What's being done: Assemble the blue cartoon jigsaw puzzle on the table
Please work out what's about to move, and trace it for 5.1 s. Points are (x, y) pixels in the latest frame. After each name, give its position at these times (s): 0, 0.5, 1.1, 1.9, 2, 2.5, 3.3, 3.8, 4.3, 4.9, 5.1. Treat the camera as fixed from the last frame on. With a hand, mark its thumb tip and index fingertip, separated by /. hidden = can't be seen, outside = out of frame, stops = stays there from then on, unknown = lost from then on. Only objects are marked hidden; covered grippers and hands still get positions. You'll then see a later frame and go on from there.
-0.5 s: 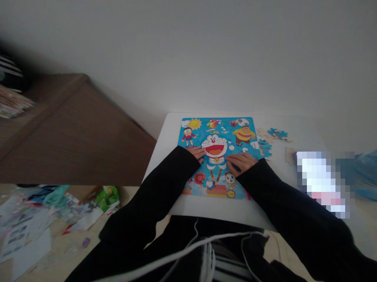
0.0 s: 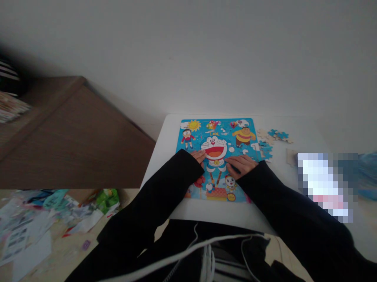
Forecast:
blue jigsaw piece: hidden hidden hidden (224, 162) (218, 160) (204, 158) (202, 158) (201, 158) (202, 162) (225, 167) (224, 166)
left hand: (203, 161)/(207, 154) (204, 164)/(201, 153) (204, 171)/(207, 159) (198, 166)/(192, 163) (199, 165)/(193, 162) (203, 165)/(198, 156) (200, 161)/(198, 154) (198, 162)/(198, 153) (200, 165)/(198, 156) (220, 171)/(220, 160) (222, 171)/(221, 161)
right hand: (228, 162)/(224, 161) (279, 158)/(275, 152) (245, 175)/(241, 165) (226, 163)/(227, 159) (221, 162)/(222, 158) (206, 160)/(208, 156) (205, 162)/(208, 158) (207, 159)/(208, 156) (234, 156)/(233, 155) (231, 162)/(230, 158) (226, 167)/(224, 160)

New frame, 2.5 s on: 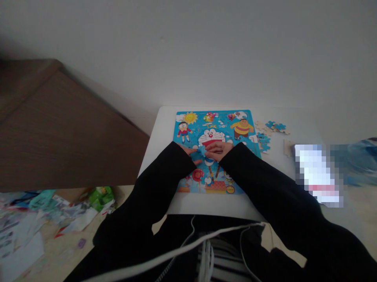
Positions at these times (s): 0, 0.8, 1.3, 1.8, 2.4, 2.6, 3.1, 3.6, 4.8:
blue jigsaw piece: (201, 151) (200, 151) (199, 152) (200, 156) (224, 160) (223, 159) (238, 140) (234, 139) (231, 159)
left hand: (201, 159)/(195, 150) (198, 155)/(195, 148) (196, 156)/(195, 146) (197, 159)/(195, 150) (219, 164)/(218, 153) (221, 165)/(220, 154) (219, 163)/(221, 154) (219, 164)/(221, 155) (219, 174)/(225, 164)
right hand: (205, 153)/(206, 150) (204, 156)/(206, 151) (205, 153)/(206, 149) (233, 149)/(232, 148) (230, 155)/(228, 150) (225, 160)/(223, 153) (238, 137)/(235, 134) (231, 142)/(231, 136) (237, 163)/(234, 156)

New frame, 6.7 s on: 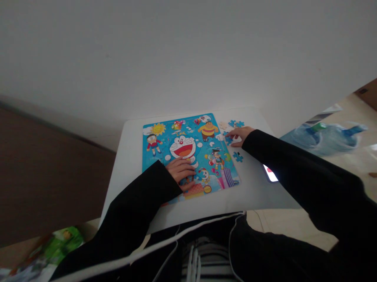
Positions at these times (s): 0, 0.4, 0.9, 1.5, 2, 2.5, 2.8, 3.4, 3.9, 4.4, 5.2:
blue and white jigsaw piece: hidden (233, 143) (232, 144) (215, 144) (202, 145) (202, 144) (201, 144) (202, 144) stops
right hand: (232, 145)/(226, 138) (240, 148)/(242, 142) (232, 148)/(232, 140) (219, 142)/(213, 140) (203, 141)/(199, 140) (204, 147)/(199, 142) (203, 141)/(200, 140) (204, 140)/(200, 139) (205, 147)/(202, 141) (204, 145)/(201, 140) (207, 147)/(206, 146)

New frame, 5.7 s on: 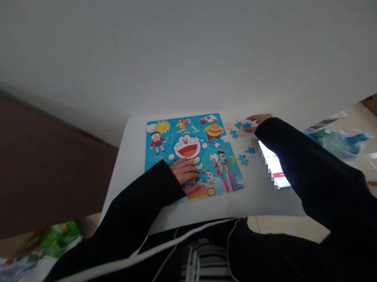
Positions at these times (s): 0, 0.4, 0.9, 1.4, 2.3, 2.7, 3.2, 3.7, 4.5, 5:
blue jigsaw piece: (247, 125) (244, 129) (236, 146) stops
blue jigsaw piece: hidden hidden hidden hidden hidden hidden (229, 125) (201, 129) (219, 139) (223, 144)
left hand: (198, 183)/(200, 177) (197, 183)/(199, 177) (198, 184)/(200, 177) (197, 183)/(199, 177) (197, 184)/(200, 177) (197, 184)/(200, 177) (198, 184)/(200, 177) (198, 185)/(200, 177) (198, 184)/(199, 178) (209, 183)/(213, 170)
right hand: (243, 130)/(244, 122) (241, 136)/(241, 128) (237, 151)/(233, 140) (228, 130)/(222, 119) (244, 131)/(244, 124) (238, 125)/(236, 119) (228, 126)/(226, 120) (199, 132)/(196, 128) (220, 141)/(218, 136) (225, 145)/(222, 142)

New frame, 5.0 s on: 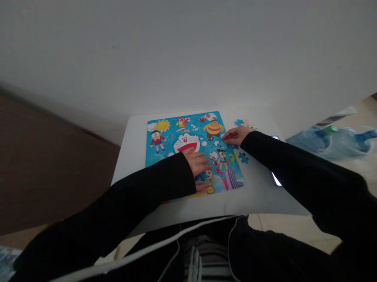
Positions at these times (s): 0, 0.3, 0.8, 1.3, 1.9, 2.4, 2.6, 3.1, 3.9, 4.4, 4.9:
left hand: (207, 180)/(212, 168) (217, 171)/(220, 156) (217, 166)/(216, 162) (217, 165)/(219, 160) (217, 169)/(221, 160) (217, 168)/(221, 160) (217, 168)/(221, 159) (217, 168)/(221, 160) (221, 173)/(223, 158) (222, 170)/(227, 153) (216, 168)/(219, 154)
right hand: (225, 143)/(221, 140) (225, 141)/(222, 138) (228, 141)/(225, 138) (229, 141)/(226, 138) (228, 162)/(221, 150) (229, 160)/(224, 151) (229, 159)/(225, 148) (225, 153)/(222, 145) (228, 145)/(220, 136) (233, 137)/(233, 134) (233, 141)/(230, 137)

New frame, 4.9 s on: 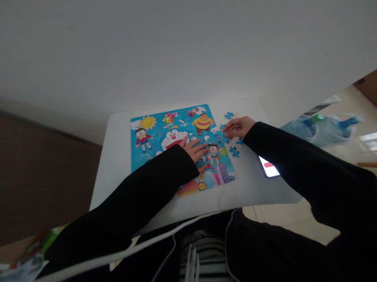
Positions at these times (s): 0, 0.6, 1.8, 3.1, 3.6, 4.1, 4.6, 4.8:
right hand: (223, 136)/(220, 132) (213, 137)/(209, 135) (214, 143)/(212, 137) (217, 143)/(216, 141) (218, 136)/(213, 136) (217, 143)/(214, 140) stops

